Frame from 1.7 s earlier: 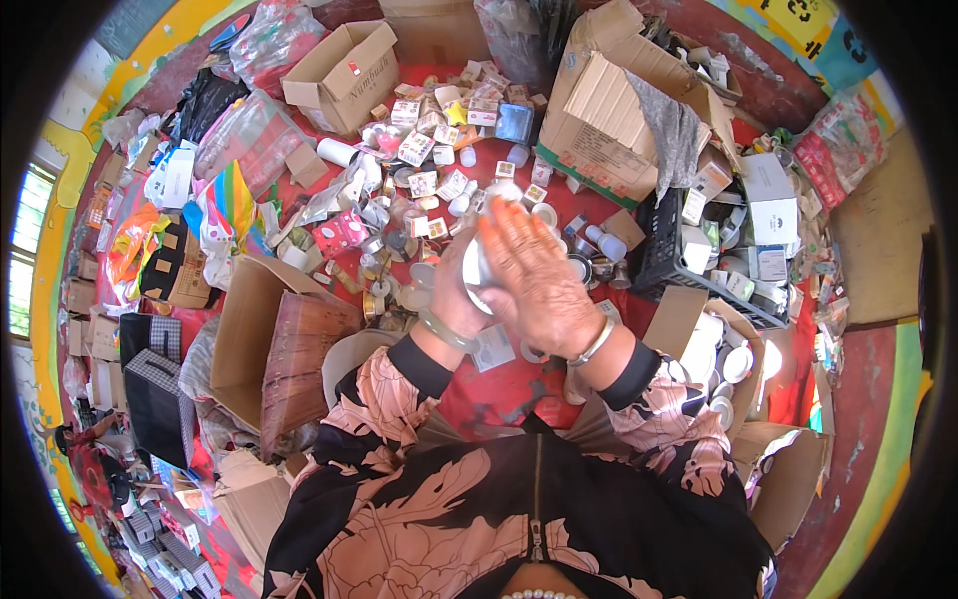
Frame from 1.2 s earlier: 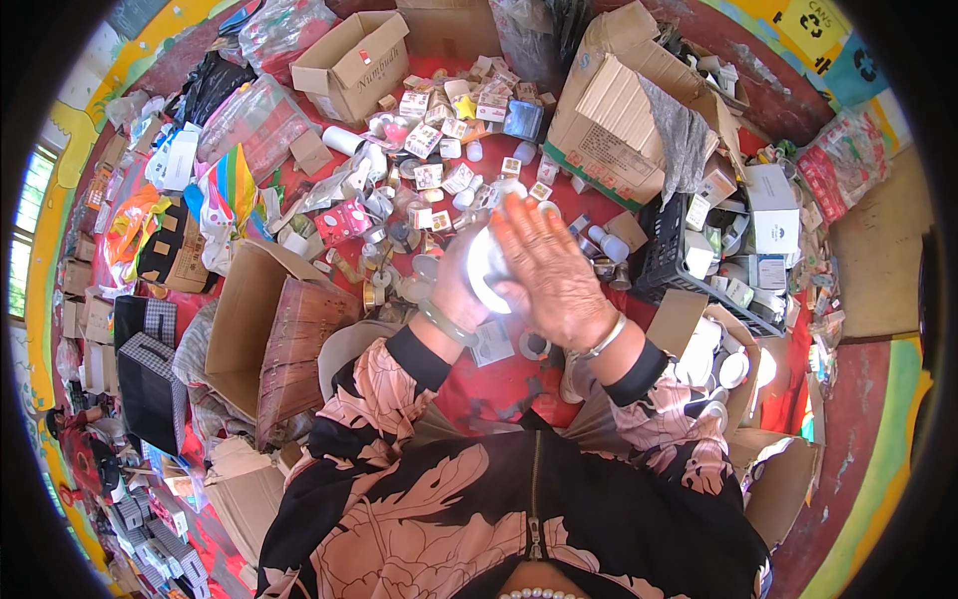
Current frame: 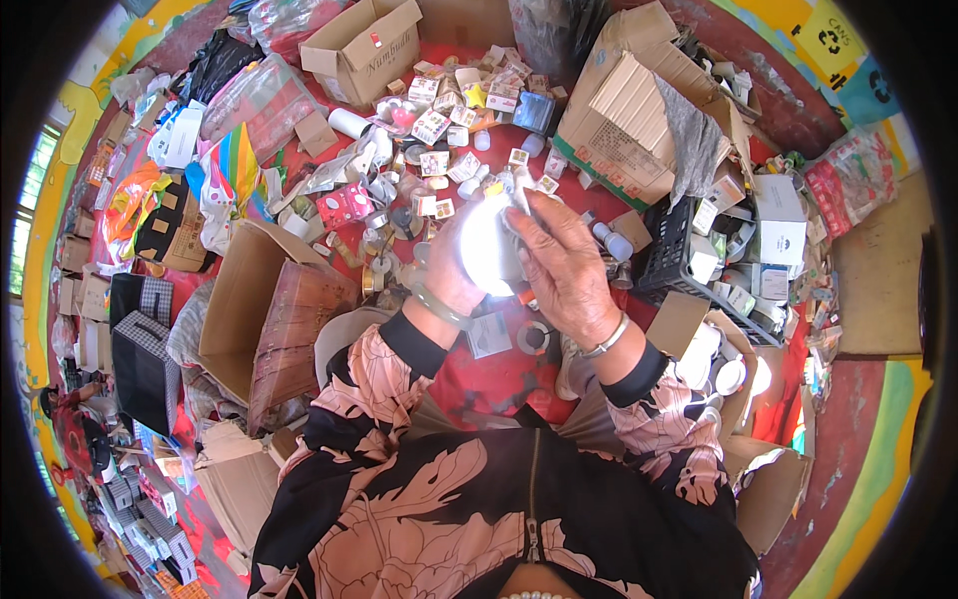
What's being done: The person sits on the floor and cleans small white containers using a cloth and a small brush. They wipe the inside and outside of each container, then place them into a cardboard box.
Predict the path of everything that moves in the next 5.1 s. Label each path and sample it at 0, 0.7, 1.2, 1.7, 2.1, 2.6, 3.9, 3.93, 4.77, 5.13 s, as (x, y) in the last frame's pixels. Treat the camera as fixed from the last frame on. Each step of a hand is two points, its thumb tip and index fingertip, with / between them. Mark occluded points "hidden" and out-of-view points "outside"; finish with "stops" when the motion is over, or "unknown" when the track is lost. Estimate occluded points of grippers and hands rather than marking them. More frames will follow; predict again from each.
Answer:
round silver and white light fixture with orange back: (491, 247) (514, 252) (513, 254) (507, 244) (524, 242) (524, 240) (538, 213) (544, 207) (530, 196) (534, 202)
crumpled grey-white cloth: (516, 195) (570, 212) (533, 234) (565, 222) (478, 283) (502, 251) hidden hidden (615, 213) (562, 201)
left hand: (479, 205)/(503, 198) (480, 206)/(505, 203) (496, 211)/(518, 212) (481, 216)/(504, 205) (503, 225)/(530, 217) (518, 228)/(527, 220) (476, 188)/(500, 187) (470, 186)/(494, 186) (529, 239)/(502, 159) (539, 242)/(510, 168)
right hand: (530, 252)/(517, 218) (586, 228)/(578, 207) (548, 254)/(538, 246) (583, 232)/(574, 217) (509, 300)/(492, 296) (522, 278)/(510, 270) (568, 233)/(558, 224) (571, 231)/(565, 224) (626, 218)/(622, 179) (555, 267)/(526, 205)

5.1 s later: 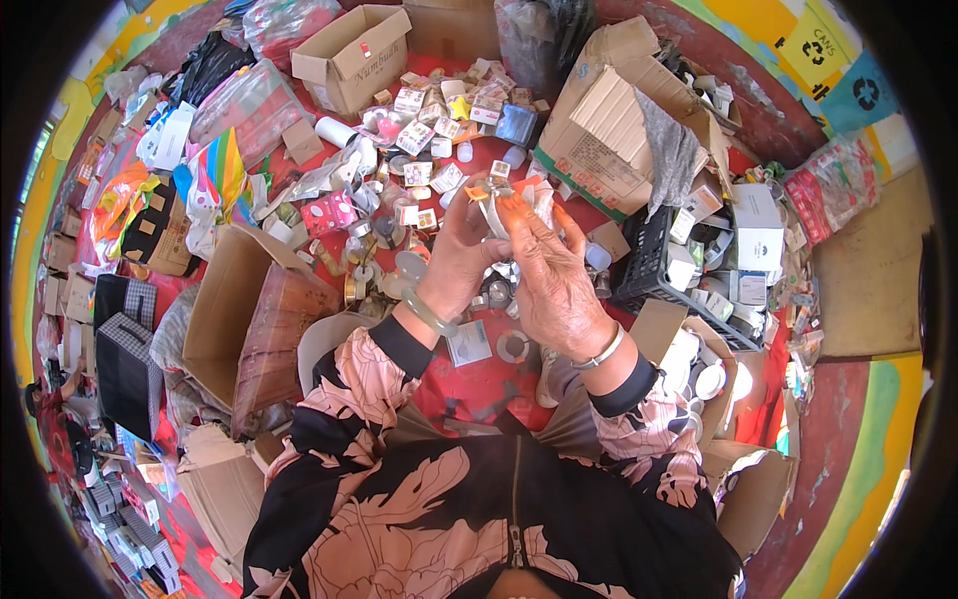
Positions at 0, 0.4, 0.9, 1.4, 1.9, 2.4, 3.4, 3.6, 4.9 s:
round silver and white light fixture with orange back: (512, 208) (500, 197) (521, 233) (510, 209) (539, 239) (529, 235) (526, 269) (531, 271) (519, 238)
crumpled grey-white cloth: (539, 207) (503, 236) (541, 216) (514, 251) (551, 251) (613, 244) (552, 256) (551, 241) (544, 236)
left hand: (517, 246)/(490, 176) (474, 218)/(483, 177) (525, 263)/(512, 190) (478, 223)/(500, 187) (541, 289)/(513, 191) (531, 289)/(505, 194) (530, 312)/(535, 229) (531, 306)/(542, 239) (538, 289)/(504, 192)
right hand: (532, 270)/(504, 210) (527, 277)/(500, 239) (540, 261)/(521, 233) (525, 269)/(513, 246) (554, 255)/(561, 239) (620, 232)/(620, 229) (546, 266)/(539, 226) (544, 247)/(547, 218) (542, 239)/(546, 203)

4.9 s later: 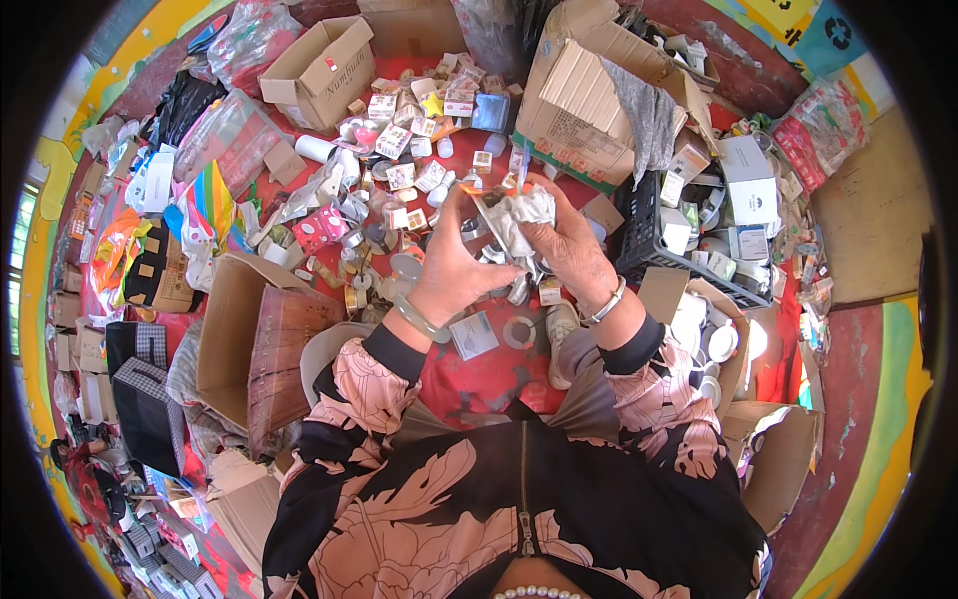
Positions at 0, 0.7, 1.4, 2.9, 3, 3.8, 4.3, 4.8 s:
round silver and white light fixture with orange back: (497, 225) (476, 218) (494, 221) (469, 195) (466, 188) (483, 185) (475, 187) (460, 179)
crumpled grey-white cloth: (522, 219) (485, 233) (555, 194) (558, 213) (540, 221) (490, 198) (481, 234) (579, 169)
left hand: (523, 272)/(476, 181) (505, 254)/(475, 180) (496, 271)/(482, 188) (484, 242)/(446, 163) (485, 234)/(441, 163) (506, 237)/(440, 148) (484, 236)/(446, 155) (429, 197)/(458, 163)
right hand: (520, 222)/(521, 185) (497, 259)/(487, 209) (579, 196)/(562, 161) (567, 213)/(554, 179) (551, 223)/(551, 185) (506, 221)/(494, 197) (507, 250)/(491, 230) (598, 181)/(593, 165)

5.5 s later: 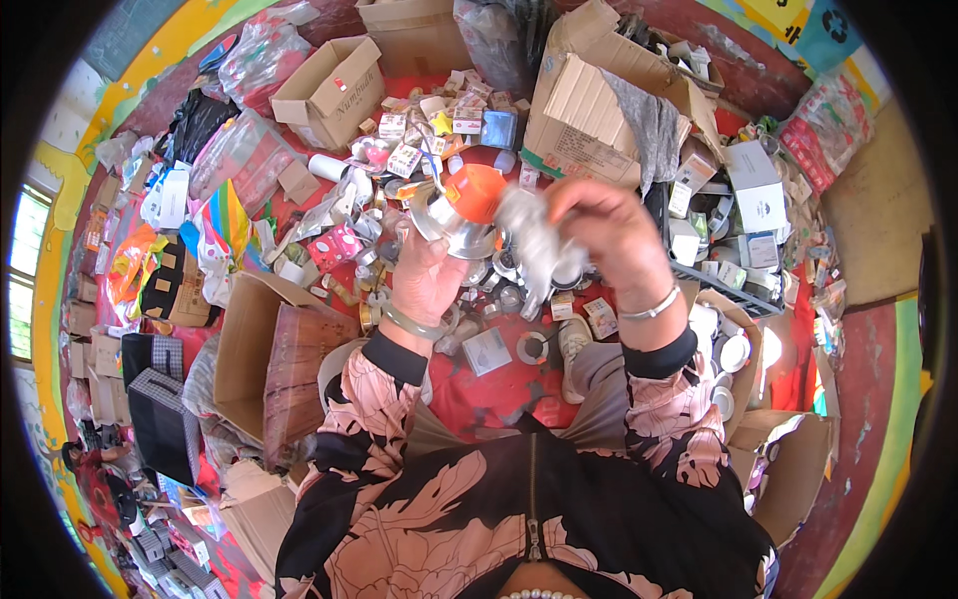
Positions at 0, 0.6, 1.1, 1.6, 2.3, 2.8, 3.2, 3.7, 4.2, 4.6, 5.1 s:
round silver and white light fixture with orange back: (461, 208) (491, 234) (499, 236) (502, 248) (465, 221) (447, 214) (490, 235) (499, 253) (475, 209) (513, 197) (522, 289)
crumpled grey-white cloth: (533, 243) (512, 200) (564, 196) (542, 219) (506, 181) (495, 247) (522, 203) (535, 220) (514, 208) (556, 181) (529, 259)
left hand: (442, 246)/(446, 186) (441, 251)/(485, 202) (473, 248)/(479, 197) (487, 270)/(486, 203) (435, 222)/(452, 193) (404, 213)/(421, 191) (472, 247)/(478, 195) (491, 269)/(494, 209) (444, 214)/(451, 178) (424, 207)/(449, 180) (535, 328)/(529, 227)
right hand: (566, 235)/(554, 224) (517, 252)/(512, 191) (577, 174)/(561, 163) (540, 216)/(538, 203) (499, 240)/(496, 195) (528, 245)/(511, 222) (528, 214)/(519, 192) (535, 223)/(519, 219) (511, 221)/(496, 213) (554, 201)/(540, 198) (546, 273)/(549, 264)

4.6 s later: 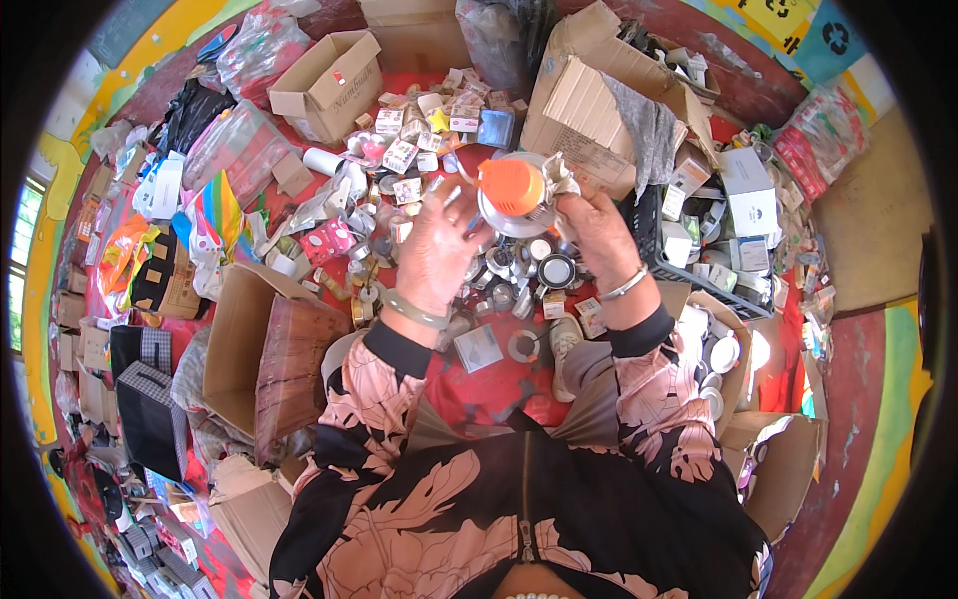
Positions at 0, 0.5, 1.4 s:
round silver and white light fixture with orange back: (515, 193) (521, 285) (502, 242)
crumpled grey-white cloth: (558, 180) (529, 256) (616, 180)
left hand: (429, 199)/(453, 174) (534, 324)/(530, 224) (516, 261)/(496, 209)
right hand: (556, 199)/(542, 196) (546, 269)/(548, 261) (622, 180)/(621, 159)

